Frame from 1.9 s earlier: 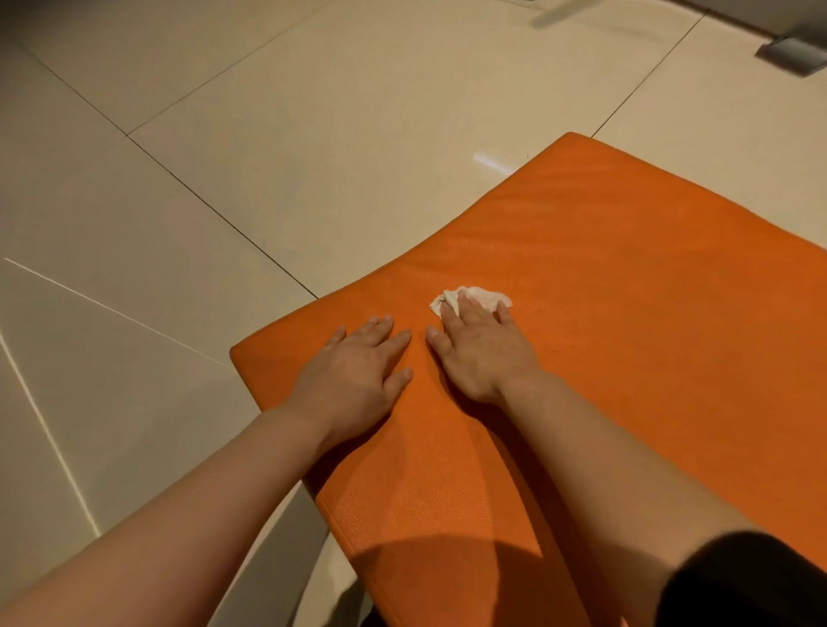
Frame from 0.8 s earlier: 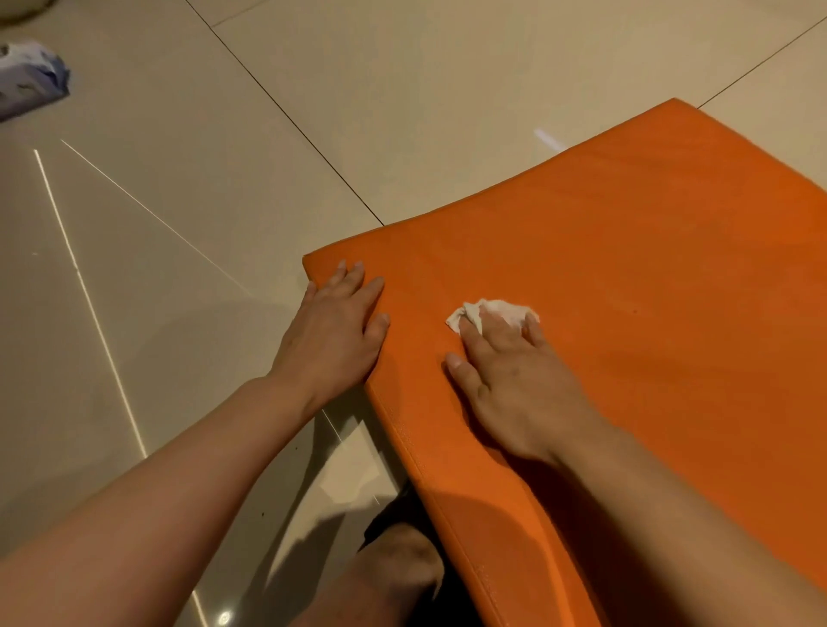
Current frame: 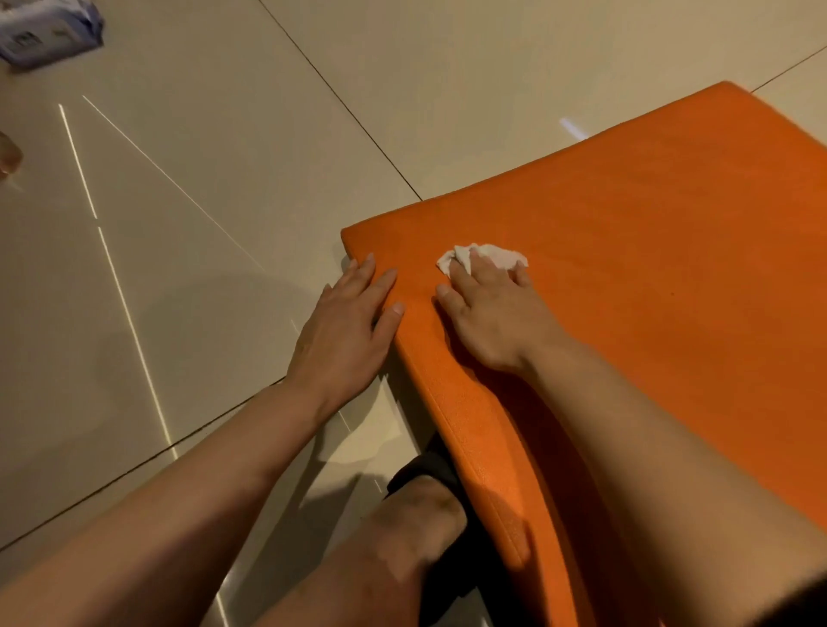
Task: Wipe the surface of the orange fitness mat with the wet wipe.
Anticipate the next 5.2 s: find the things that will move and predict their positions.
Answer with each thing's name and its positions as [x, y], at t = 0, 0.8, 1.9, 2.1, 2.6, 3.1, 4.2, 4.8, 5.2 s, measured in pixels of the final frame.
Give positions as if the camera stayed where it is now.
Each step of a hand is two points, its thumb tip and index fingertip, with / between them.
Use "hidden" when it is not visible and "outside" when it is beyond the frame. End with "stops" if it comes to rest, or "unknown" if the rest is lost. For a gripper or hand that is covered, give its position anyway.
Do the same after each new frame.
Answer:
white wet wipe: [483, 259] [451, 298] [412, 294] [437, 337] [410, 294] [396, 261] [434, 251] [481, 244] [505, 220]
left hand: [403, 298]/[391, 258] [398, 330]/[399, 289] [369, 329]/[377, 283] [361, 325]/[371, 280] [363, 315]/[369, 274] [372, 315]/[372, 264] [405, 310]/[400, 264] [429, 302]/[436, 243] [467, 249]/[460, 212]
right hand: [439, 286]/[450, 252] [410, 328]/[417, 291] [371, 345]/[380, 297] [411, 406]/[405, 336] [381, 338]/[382, 294] [367, 294]/[368, 264] [403, 285]/[407, 255] [456, 278]/[458, 245] [472, 249]/[478, 219]

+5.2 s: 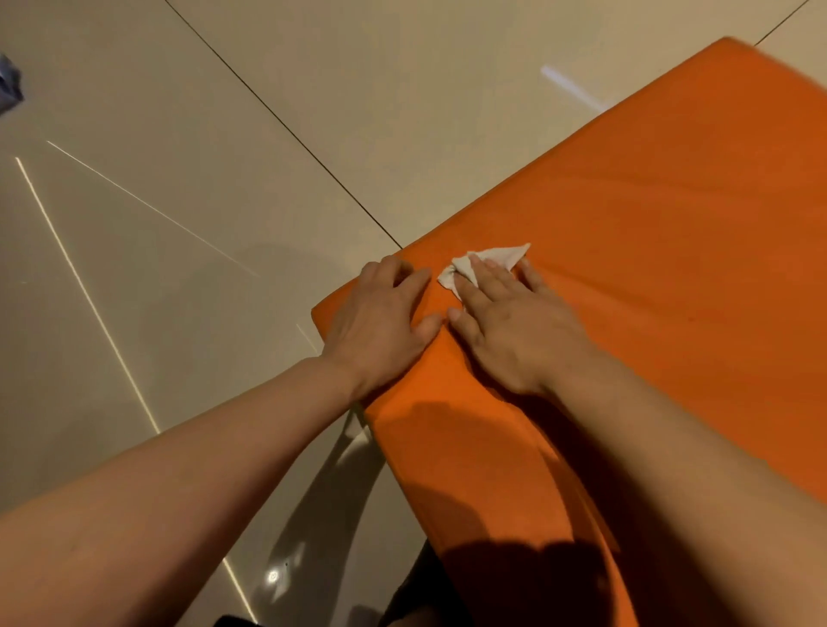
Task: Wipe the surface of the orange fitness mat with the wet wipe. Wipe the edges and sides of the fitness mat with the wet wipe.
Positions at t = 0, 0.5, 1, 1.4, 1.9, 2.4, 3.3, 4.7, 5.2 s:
white wet wipe: [483, 264] [540, 238] [584, 215] [598, 162] [648, 133] [686, 134] [710, 88] outside hidden
orange fitness mat: [633, 317] [633, 317] [633, 317] [633, 317] [633, 317] [633, 317] [633, 317] [798, 316] outside
left hand: [445, 304]/[433, 257] [470, 274]/[472, 225] [509, 252]/[516, 209] [547, 224]/[552, 181] [584, 191]/[593, 143] [624, 158]/[636, 110] [656, 157]/[643, 114] outside unknown
right hand: [450, 307]/[454, 261] [504, 282]/[509, 238] [551, 254]/[548, 217] [569, 192]/[572, 159] [607, 165]/[618, 130] [651, 173]/[649, 140] [686, 125]/[686, 85] outside unknown

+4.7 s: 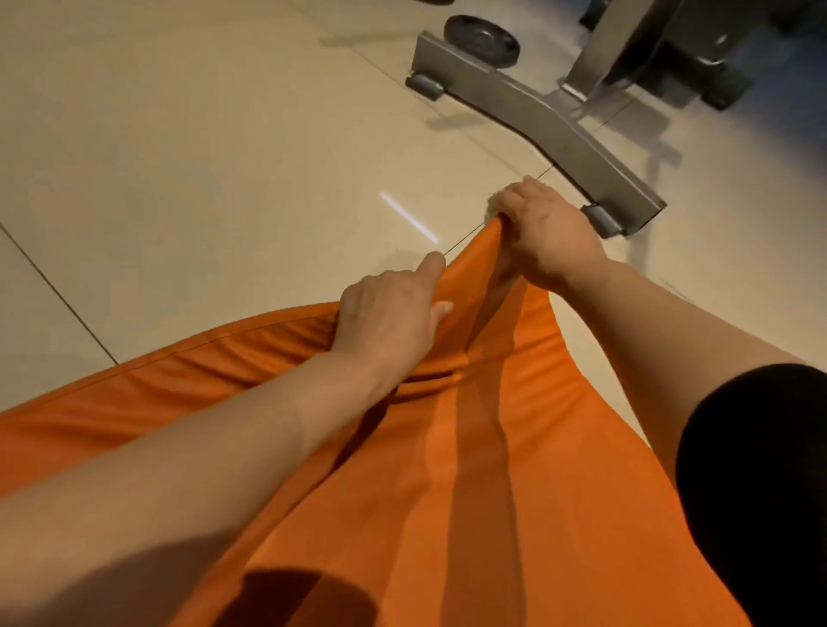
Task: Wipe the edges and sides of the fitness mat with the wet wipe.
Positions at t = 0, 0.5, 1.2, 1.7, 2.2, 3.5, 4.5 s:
white wet wipe: [495, 204] outside hidden hidden hidden hidden hidden
orange fitness mat: [446, 472] outside hidden hidden hidden hidden hidden
left hand: [457, 286]/[437, 263] outside/[755, 593] unknown
right hand: [508, 239]/[489, 212] outside unknown

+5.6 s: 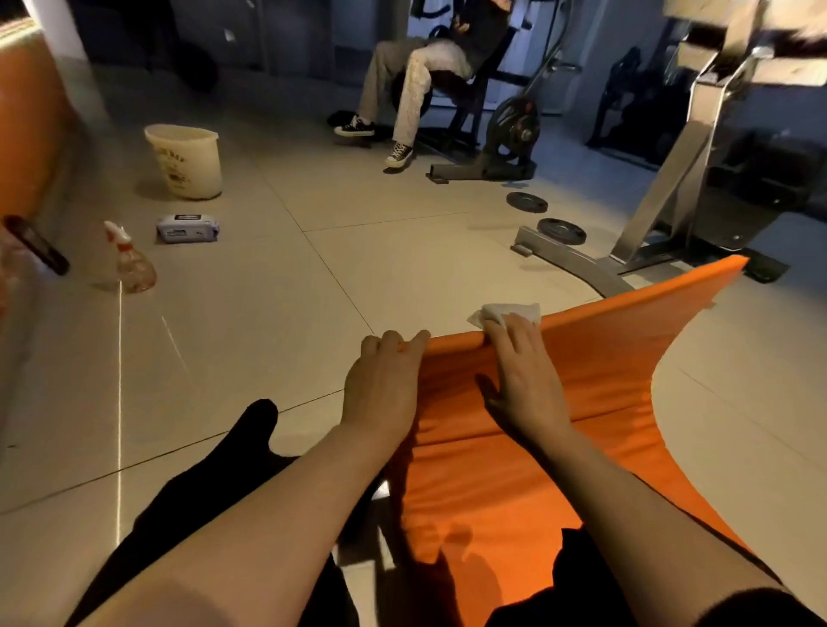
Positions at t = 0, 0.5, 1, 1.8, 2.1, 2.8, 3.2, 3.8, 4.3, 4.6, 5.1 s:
white wet wipe: [507, 315] [460, 338] [436, 343] [439, 271] [467, 255] [494, 334] [502, 298] [483, 327] [473, 371] [498, 336] [512, 312]
orange fitness mat: [517, 472] [522, 502] [511, 500] [491, 397] [492, 386] [551, 423] [537, 403] [522, 400] [529, 433] [543, 428] [556, 394]
left hand: [410, 360]/[425, 317] [414, 379]/[409, 342] [416, 374]/[417, 346] [421, 327]/[423, 299] [444, 320]/[454, 284] [484, 312]/[521, 300] [484, 284]/[520, 284] [486, 292]/[524, 283] [466, 324]/[487, 326] [483, 330]/[492, 329] [490, 303]/[497, 300]
right hand: [475, 380]/[484, 318] [439, 425]/[444, 337] [435, 422]/[417, 354] [435, 325]/[431, 285] [461, 300]/[461, 264] [471, 362]/[486, 332] [471, 348]/[491, 301] [439, 371]/[465, 330] [435, 409]/[460, 370] [484, 378]/[490, 347] [453, 338]/[491, 306]

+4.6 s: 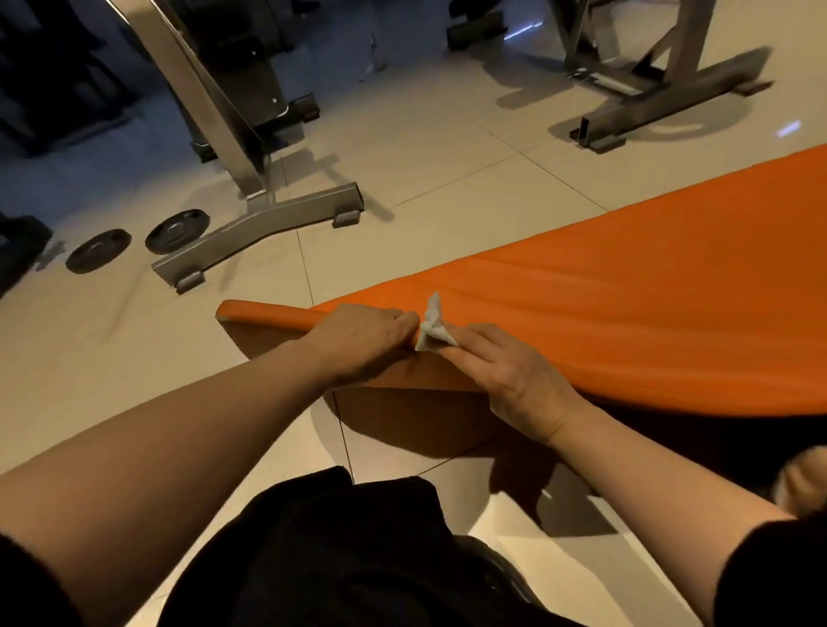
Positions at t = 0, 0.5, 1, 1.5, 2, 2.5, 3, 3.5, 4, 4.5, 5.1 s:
white wet wipe: [433, 327] [442, 287] [447, 277] [481, 284] [523, 294] [516, 295] [537, 310] [588, 327] [606, 207] [584, 130] [628, 150]
orange fitness mat: [607, 310] [635, 268] [616, 272] [675, 262] [693, 256] [678, 266] [689, 267] [674, 268] [714, 197] [683, 157] [706, 157]
left hand: [411, 345]/[409, 333] [408, 314]/[404, 302] [408, 294]/[409, 270] [412, 293]/[426, 254] [439, 293]/[482, 262] [423, 320]/[460, 274] [414, 313]/[458, 272] [502, 363]/[526, 295] [565, 207]/[568, 184] [548, 112]/[560, 102] [571, 124]/[576, 105]
right hand: [500, 366]/[444, 344] [444, 395]/[418, 314] [444, 387]/[427, 329] [452, 376]/[460, 300] [503, 389]/[500, 319] [471, 367]/[478, 298] [513, 369]/[510, 317] [615, 379]/[593, 306] [621, 249]/[611, 177] [580, 184]/[581, 82] [614, 226]/[619, 142]

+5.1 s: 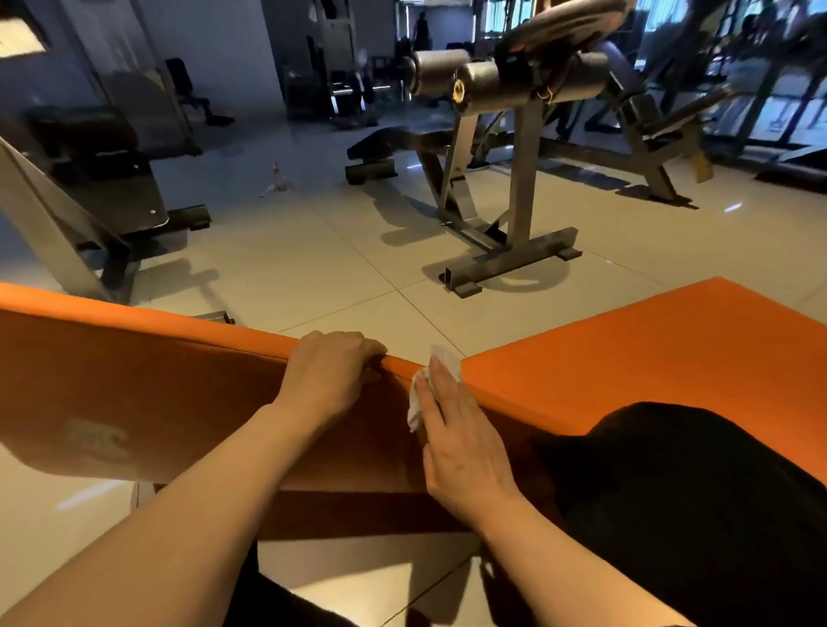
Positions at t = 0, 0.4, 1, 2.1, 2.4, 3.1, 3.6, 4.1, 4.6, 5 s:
white wet wipe: [433, 381] [480, 397] [558, 475] [543, 486] [628, 579] [551, 422] [555, 425] [594, 447] [620, 456] [566, 409]
orange fitness mat: [491, 401] [520, 396] [545, 425] [560, 446] [579, 444] [540, 394] [542, 394] [556, 407] [580, 409] [572, 394]
left hand: [378, 360]/[387, 338] [394, 412]/[414, 367] [435, 448]/[462, 419] [500, 507]/[505, 478] [496, 456]/[501, 444] [452, 418]/[451, 405] [454, 442]/[470, 396] [514, 460]/[516, 406] [519, 466]/[518, 408] [537, 446]/[531, 412]
right hand: [426, 452]/[424, 376] [455, 443]/[474, 382] [486, 501]/[556, 450] [494, 542]/[535, 462] [577, 593]/[653, 563] [510, 466]/[539, 402] [517, 460]/[545, 406] [581, 508]/[588, 429] [596, 491]/[602, 437] [571, 461]/[565, 417]

